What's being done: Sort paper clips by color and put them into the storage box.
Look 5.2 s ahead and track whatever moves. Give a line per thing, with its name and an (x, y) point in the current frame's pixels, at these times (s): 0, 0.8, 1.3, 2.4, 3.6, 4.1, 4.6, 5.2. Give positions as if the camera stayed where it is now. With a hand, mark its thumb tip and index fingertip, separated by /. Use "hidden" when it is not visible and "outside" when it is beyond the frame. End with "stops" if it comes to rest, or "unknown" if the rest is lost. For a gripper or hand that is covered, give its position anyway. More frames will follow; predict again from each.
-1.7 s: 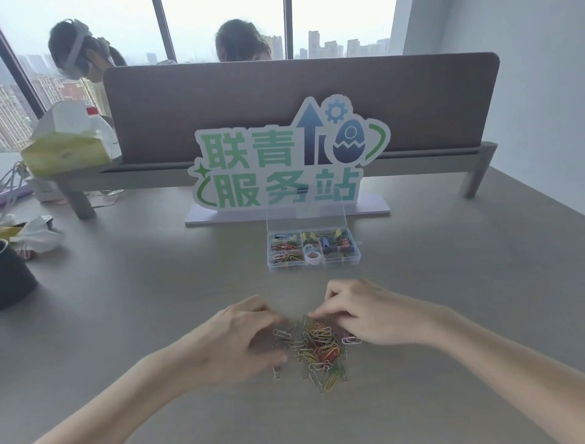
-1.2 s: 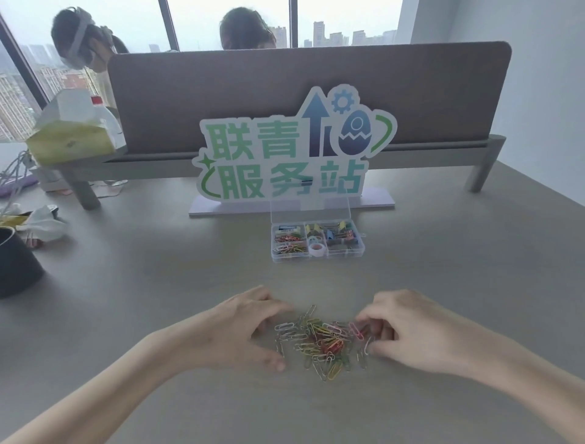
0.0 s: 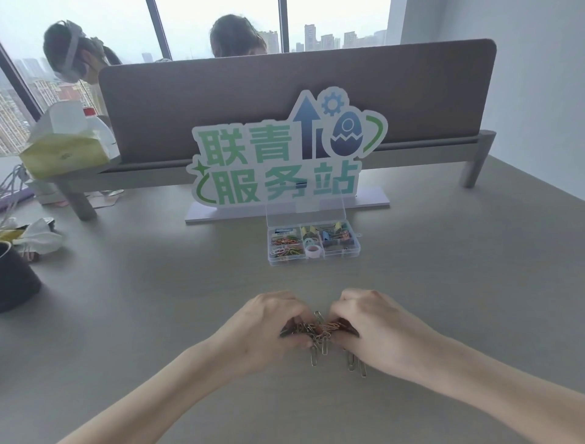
bunch of colored paper clips: (336, 327) (347, 298) (288, 236) (281, 241) hidden hidden hidden hidden
bunch of colored paper clips: (302, 329) (303, 320) (298, 312) (284, 297) (292, 244) stops
left hand: (314, 338)/(314, 327) (309, 328)/(312, 319) (297, 317)/(298, 307) (296, 307)/(295, 298) (292, 246)/(293, 242) (287, 251)/(291, 242) (289, 245)/(291, 248) (285, 250)/(291, 249)
right hand: (329, 330)/(329, 327) (334, 314)/(333, 311) (290, 239)/(288, 235) (284, 236)/(279, 236) (336, 217)/(329, 218) (331, 216)/(324, 217) (325, 223)/(319, 225) (317, 235)/(311, 235)

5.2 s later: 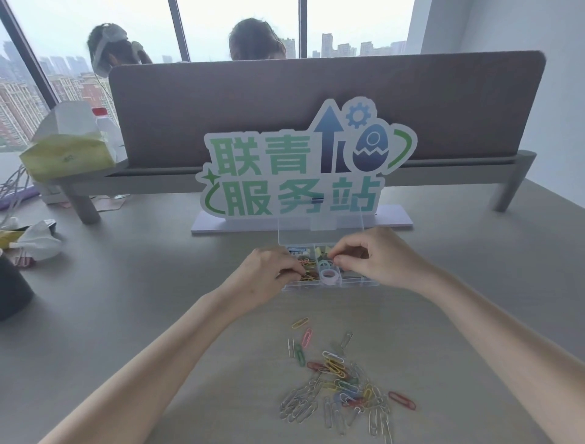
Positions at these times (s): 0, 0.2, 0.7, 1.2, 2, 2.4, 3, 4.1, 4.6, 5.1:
bunch of mostly yellow paper clips: (336, 368) (336, 368) (336, 368) (336, 368) (348, 388) (352, 389) (353, 397) (336, 291) (297, 245) (293, 261)
bunch of red and silver paper clips: hidden hidden (307, 390) (307, 390) (312, 399) (312, 395) (316, 390) (298, 318) (286, 315) (283, 314)
left hand: (297, 273)/(304, 273) (299, 272)/(304, 270) (294, 336)/(318, 330) (291, 416)/(314, 365) outside/(338, 376) (339, 423)/(335, 392) (335, 415)/(328, 406) (301, 330)/(300, 322) (289, 323)/(286, 317) (287, 322)/(284, 314)
right hand: (335, 261)/(329, 261) (336, 261)/(329, 262) (345, 329)/(336, 332) (406, 407)/(388, 381) outside/(338, 365) (347, 420)/(340, 388) (350, 410)/(344, 405) (339, 302)/(336, 295) (299, 247)/(297, 242) (296, 259)/(292, 254)

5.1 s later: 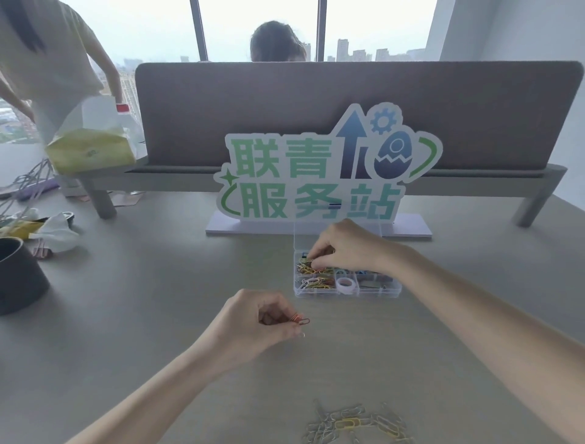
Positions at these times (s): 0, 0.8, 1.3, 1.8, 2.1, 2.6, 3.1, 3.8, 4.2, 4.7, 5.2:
bunch of red and silver paper clips: (298, 321) (294, 313) (293, 312) (292, 310) (296, 282) (300, 270) (322, 273) (320, 275) (313, 274) stops
left hand: (303, 330)/(300, 322) (298, 323)/(296, 317) (295, 322)/(296, 317) (296, 319)/(295, 314) (299, 290)/(296, 288) (299, 277)/(295, 276) (317, 276)/(320, 272) (311, 281)/(310, 278) (294, 263)/(313, 256) (281, 270)/(306, 264) (288, 274)/(310, 266)
right hand: (313, 265)/(308, 260) (318, 262)/(310, 263) (299, 253)/(307, 254) (311, 248)/(306, 245) (318, 263)/(312, 262) (323, 276)/(321, 274) (347, 258)/(342, 257) (336, 272)/(330, 271) (328, 282)/(320, 277) (321, 287)/(312, 276) (321, 288)/(313, 280)

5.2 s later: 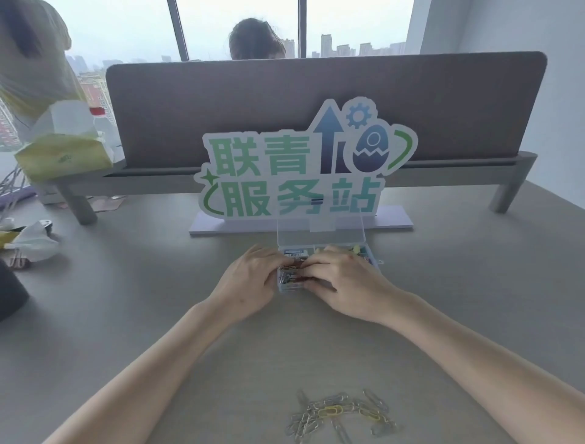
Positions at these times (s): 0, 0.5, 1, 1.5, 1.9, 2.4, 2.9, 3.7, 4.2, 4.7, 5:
bunch of silver and yellow paper clips: (336, 411) (336, 411) (335, 415) (340, 418) (345, 426) (357, 425) (346, 431) (346, 433) (341, 306) (298, 257) (299, 256)
left hand: (271, 272)/(293, 262) (291, 426)/(314, 369) (325, 428)/(342, 411) (316, 428)/(318, 413) (319, 422)/(309, 416) (308, 436)/(337, 410) outside/(330, 443) (323, 426)/(323, 437) (279, 296)/(282, 299) (286, 251)/(289, 251) (289, 258)/(289, 253)
right hand: (303, 283)/(296, 276) (377, 434)/(345, 374) (349, 407)/(347, 394) (344, 416)/(342, 408) outside/(328, 406) outside/(338, 389) (350, 433)/(346, 422) (348, 425)/(349, 418) (335, 318)/(340, 313) (300, 261)/(298, 257) (303, 259)/(299, 253)

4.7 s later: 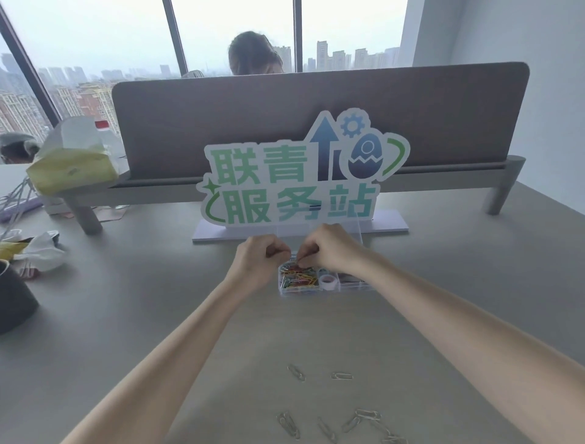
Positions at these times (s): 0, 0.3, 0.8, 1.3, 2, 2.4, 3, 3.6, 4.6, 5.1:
bunch of silver paper clips: (289, 425) (289, 425) (289, 425) (289, 425) (299, 429) outside outside (317, 441) stops
bunch of silver paper clips: (367, 420) (367, 420) (367, 420) (367, 420) (362, 418) (356, 426) (361, 428) (362, 415) (376, 401) (373, 397)
left hand: (287, 255)/(289, 255) (289, 262)/(289, 258) (281, 261)/(288, 257) (284, 353)/(305, 352) (297, 436)/(300, 440) outside outside outside outside (308, 443)/outside
right hand: (300, 265)/(298, 261) (303, 263)/(299, 258) (311, 258)/(307, 253) (336, 345)/(329, 347) (368, 432)/(359, 419) outside/(352, 420) outside/(353, 421) (367, 418)/(357, 416) (371, 378)/(370, 376) (385, 410)/(371, 383)

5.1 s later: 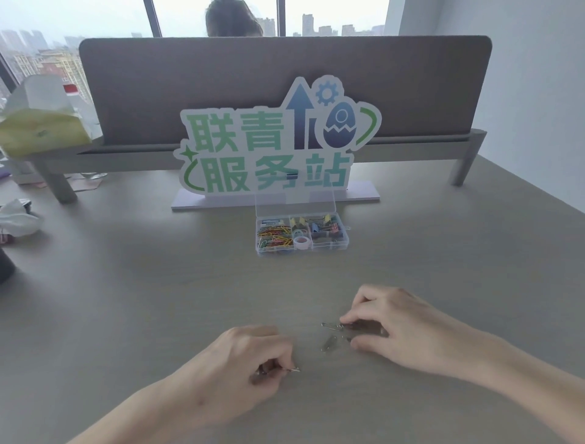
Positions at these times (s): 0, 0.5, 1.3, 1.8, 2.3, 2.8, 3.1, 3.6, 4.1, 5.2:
bunch of silver paper clips: (286, 369) (286, 369) (289, 370) (288, 370) (266, 281) (263, 222) (268, 224) (271, 227) hidden hidden
bunch of silver paper clips: (336, 333) (331, 339) (331, 344) (331, 345) (324, 275) (273, 226) (275, 224) (279, 225) hidden hidden
left hand: (277, 368)/(282, 373) (276, 368)/(281, 375) (276, 367)/(276, 374) (274, 370)/(277, 378) (261, 283)/(261, 288) (261, 223)/(261, 221) (264, 224)/(267, 222) (263, 221)/(272, 219) (251, 225)/(269, 224) (245, 230)/(259, 232)
right hand: (344, 340)/(335, 321) (336, 349)/(323, 326) (339, 339)/(330, 344) (346, 341)/(341, 346) (325, 282)/(332, 278) (278, 227)/(276, 224) (280, 227)/(276, 224) (284, 221)/(286, 217) (315, 247)/(309, 249) (332, 345)/(333, 343)

